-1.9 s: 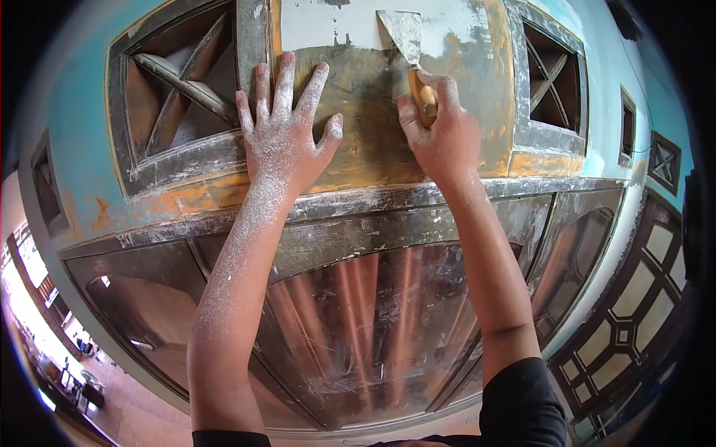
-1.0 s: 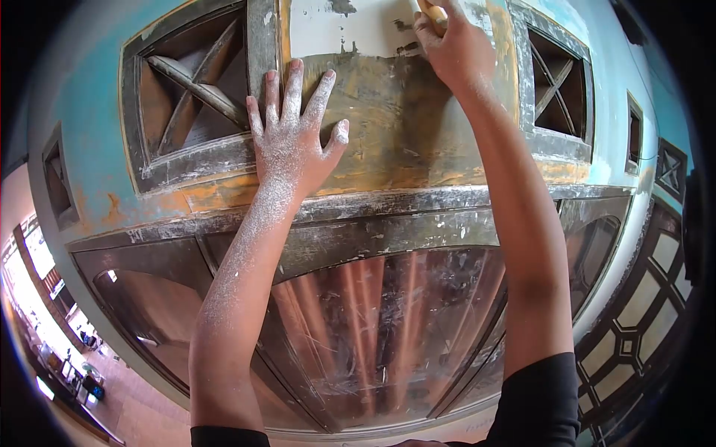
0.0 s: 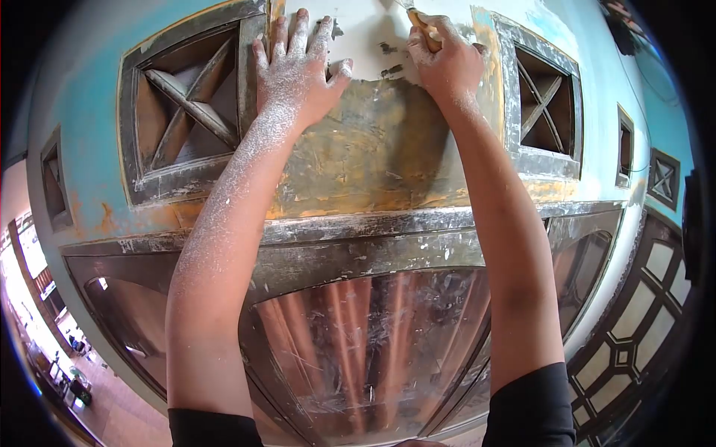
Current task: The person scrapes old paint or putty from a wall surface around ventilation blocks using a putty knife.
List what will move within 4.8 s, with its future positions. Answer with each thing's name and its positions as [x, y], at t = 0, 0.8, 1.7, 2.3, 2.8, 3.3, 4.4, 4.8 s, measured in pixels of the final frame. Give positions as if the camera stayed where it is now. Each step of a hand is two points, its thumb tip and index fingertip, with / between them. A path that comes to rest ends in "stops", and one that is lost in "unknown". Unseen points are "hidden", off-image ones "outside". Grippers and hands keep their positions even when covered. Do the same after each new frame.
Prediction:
right hand: [412, 34]/[424, 21] [418, 31]/[432, 13] [413, 31]/[430, 23] [421, 40]/[435, 23] [418, 41]/[434, 27] [415, 37]/[433, 27] [403, 38]/[424, 30] [406, 42]/[428, 36]

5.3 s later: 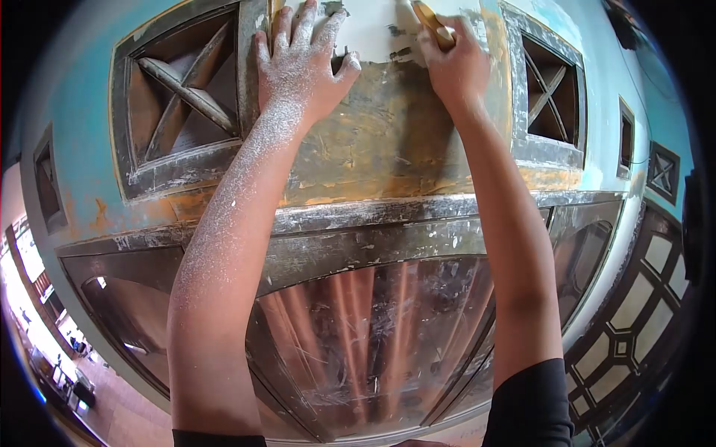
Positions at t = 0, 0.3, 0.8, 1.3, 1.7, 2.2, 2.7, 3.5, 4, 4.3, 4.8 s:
putty knife with wooden handle: [416, 4] [417, 11] [419, 8] [439, 16] [440, 15] [420, 11] [399, 18] [410, 26] [423, 20] [417, 53] [406, 75]
left hand: [345, 56]/[331, 9] [344, 59]/[330, 11] [344, 56]/[330, 10] [344, 56]/[330, 12] [344, 57]/[331, 12] [345, 58]/[331, 11] [345, 59]/[334, 9] [345, 69]/[333, 20] [364, 111]/[359, 58] [368, 120]/[363, 67] unknown
right hand: [419, 28]/[438, 22] [418, 30]/[439, 26] [420, 24]/[438, 20] [428, 19]/[446, 12] [430, 24]/[447, 16] [407, 24]/[427, 16] [400, 45]/[425, 38] [409, 58]/[432, 51] [411, 37]/[433, 33] [410, 78]/[433, 73] [400, 101]/[422, 96]

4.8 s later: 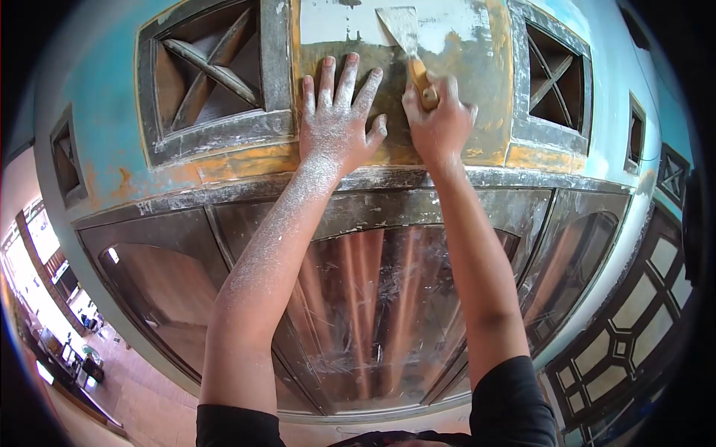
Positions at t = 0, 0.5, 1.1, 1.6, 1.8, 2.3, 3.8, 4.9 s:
putty knife with wooden handle: [412, 57] [407, 40] [395, 44] [385, 42] [344, 19] [319, 4] hidden outside
right hand: [406, 79]/[426, 76] [403, 63]/[423, 59] [410, 73]/[419, 65] [390, 105]/[396, 77] [404, 106]/[412, 74] [444, 70]/[458, 42] [448, 96]/[457, 66] [452, 88]/[463, 56]

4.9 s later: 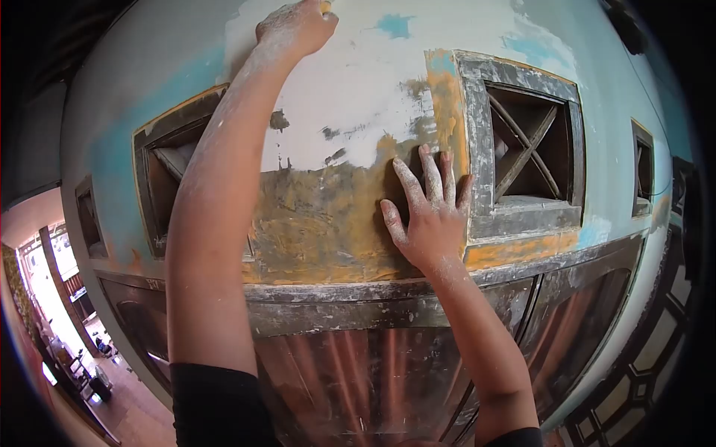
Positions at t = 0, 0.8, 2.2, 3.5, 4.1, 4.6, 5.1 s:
putty knife with wooden handle: [326, 7] hidden hidden [304, 293] [360, 312] [323, 258] [282, 236]
left hand: [323, 18]/[309, 7] [343, 8]/outside [366, 23]/[356, 15] [310, 315]/[295, 297] [295, 316]/[297, 300] [262, 258]/[245, 230] [263, 260]/[243, 229]
right hand: [388, 202]/[399, 161] [389, 204]/[398, 163] [394, 235]/[402, 197] [373, 322]/[376, 293] [346, 335]/[348, 323] [321, 291]/[325, 264] [276, 273]/[288, 229]

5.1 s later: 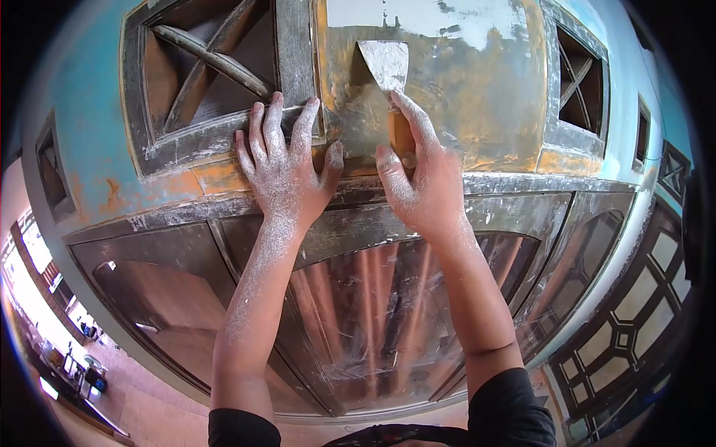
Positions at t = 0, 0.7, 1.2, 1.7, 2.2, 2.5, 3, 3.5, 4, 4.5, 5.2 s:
putty knife with wooden handle: [394, 101] [376, 84] [365, 84] [367, 86] [426, 91] [427, 79] [437, 50] [501, 27] [519, 25] [538, 25] [554, 9]
left hand: [331, 146]/[313, 99] [332, 147]/[313, 100] [330, 148]/[313, 102] [332, 150]/[313, 101] [329, 146]/[312, 101] [332, 143]/[316, 95] [380, 97]/[375, 42] [430, 62]/[437, 13] outside [437, 54]/[435, 6] unknown
right hand: [380, 152]/[399, 93] [365, 135]/[382, 82] [355, 136]/[372, 81] [355, 137]/[374, 80] [415, 136]/[432, 87] [417, 120]/[431, 71] [432, 97]/[442, 50] [505, 58]/[509, 42] [523, 49]/[524, 32] [535, 43]/[541, 33] [561, 20]/[563, 15]

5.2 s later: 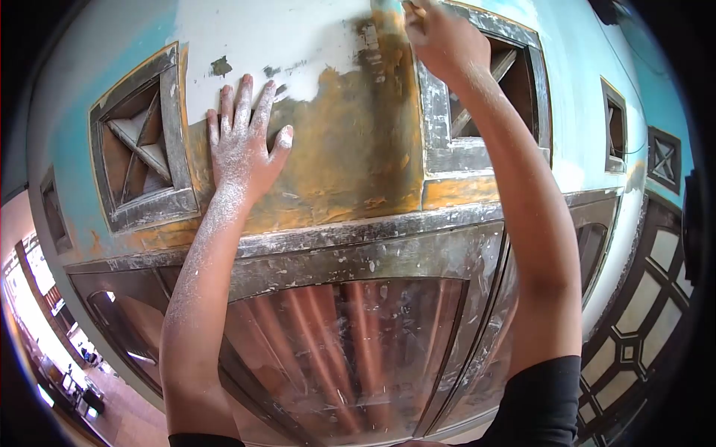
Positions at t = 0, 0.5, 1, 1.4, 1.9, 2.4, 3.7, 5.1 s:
putty knife with wooden handle: [409, 7] outside [406, 6] [366, 15] [247, 92] [242, 106] [173, 100] [200, 60]
right hand: [417, 16]/[428, 8] [438, 5]/outside [421, 19]/[430, 7] [368, 34]/[382, 17] [259, 120]/[269, 92] [267, 148]/[253, 99] [278, 141]/[268, 98] [301, 120]/[297, 91]

